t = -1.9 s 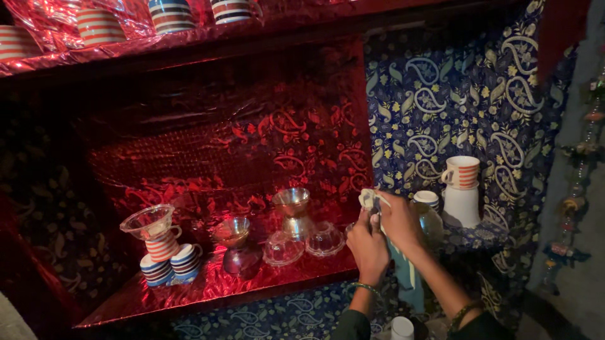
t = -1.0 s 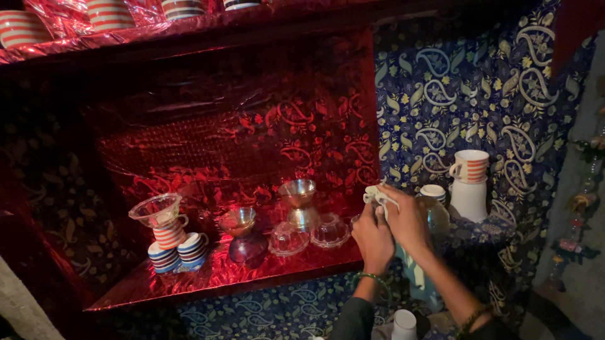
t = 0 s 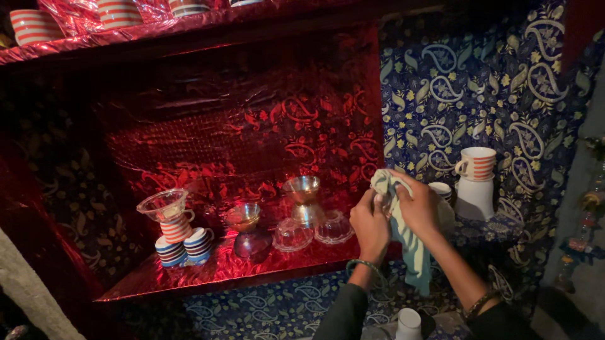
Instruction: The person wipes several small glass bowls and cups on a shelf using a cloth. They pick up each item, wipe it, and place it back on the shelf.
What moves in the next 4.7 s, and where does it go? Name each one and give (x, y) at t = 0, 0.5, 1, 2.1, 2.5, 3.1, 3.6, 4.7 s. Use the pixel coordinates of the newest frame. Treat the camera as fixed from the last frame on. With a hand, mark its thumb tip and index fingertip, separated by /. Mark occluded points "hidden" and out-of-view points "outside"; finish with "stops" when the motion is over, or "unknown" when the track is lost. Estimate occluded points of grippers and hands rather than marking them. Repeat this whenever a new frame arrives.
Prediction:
small clear glass bowl: (383, 199) (377, 196) (375, 190) (376, 181) (389, 182) (385, 186) (382, 184) (379, 181)
left hand: (379, 194)/(379, 191) (366, 189)/(375, 184) (364, 183)/(372, 179) (391, 182)/(358, 170) (374, 173)/(386, 202) (369, 176)/(384, 204) (366, 172)/(379, 191) (364, 171)/(375, 191)
right hand: (398, 188)/(393, 173) (395, 190)/(394, 175) (391, 190)/(388, 179) (405, 180)/(401, 177) (396, 185)/(397, 175) (392, 191)/(397, 176) (390, 186)/(395, 171) (384, 181)/(388, 167)

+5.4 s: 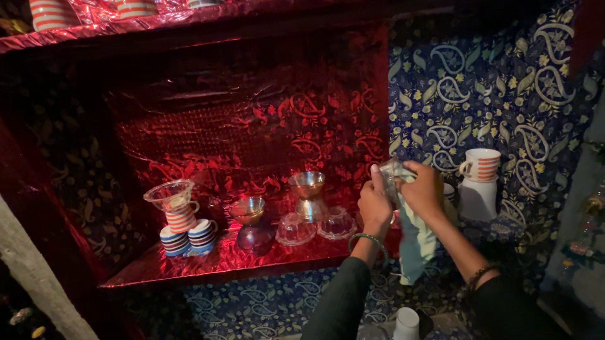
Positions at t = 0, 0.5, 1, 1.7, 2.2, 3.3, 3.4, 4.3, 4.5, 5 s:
pale green cloth: (413, 229) (409, 227) (411, 230) (410, 229) (409, 228) (412, 230) (400, 226) (413, 230) (411, 235) (411, 230)
left hand: (374, 168)/(386, 190) (370, 167)/(381, 188) (365, 170)/(377, 191) (372, 169)/(382, 192) (365, 169)/(372, 190) (366, 170)/(374, 190) (368, 169)/(375, 190) (381, 168)/(373, 176) (374, 167)/(377, 180) (374, 160)/(381, 177)
right hand: (396, 178)/(404, 162) (391, 179)/(397, 165) (389, 186)/(389, 173) (394, 182)/(398, 166) (388, 182)/(387, 168) (386, 185)/(384, 174) (391, 179)/(385, 177) (402, 173)/(393, 183) (394, 184)/(388, 188) (392, 181)/(390, 168)

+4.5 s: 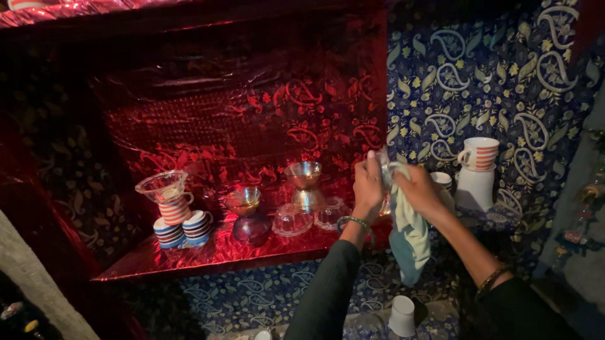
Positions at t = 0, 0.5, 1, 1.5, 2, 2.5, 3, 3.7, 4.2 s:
small clear glass bowl: (385, 168) (385, 162) (380, 167) (381, 173) (429, 174) hidden hidden hidden hidden
pale green cloth: (408, 223) (408, 217) (406, 220) (408, 228) (452, 168) (456, 160) (443, 161) (433, 161) (413, 168)
left hand: (372, 153)/(375, 167) (372, 146)/(378, 163) (368, 153)/(374, 168) (376, 160)/(367, 161) (432, 171)/(407, 144) (454, 191)/(442, 163) (450, 196)/(432, 166) (435, 194)/(426, 167) (410, 193)/(405, 171)
right hand: (392, 171)/(386, 175) (389, 168)/(388, 154) (387, 173)/(384, 161) (389, 181)/(382, 174) (454, 178)/(448, 155) (465, 171)/(461, 144) (456, 172)/(447, 148) (442, 171)/(439, 148) (420, 176)/(419, 153)

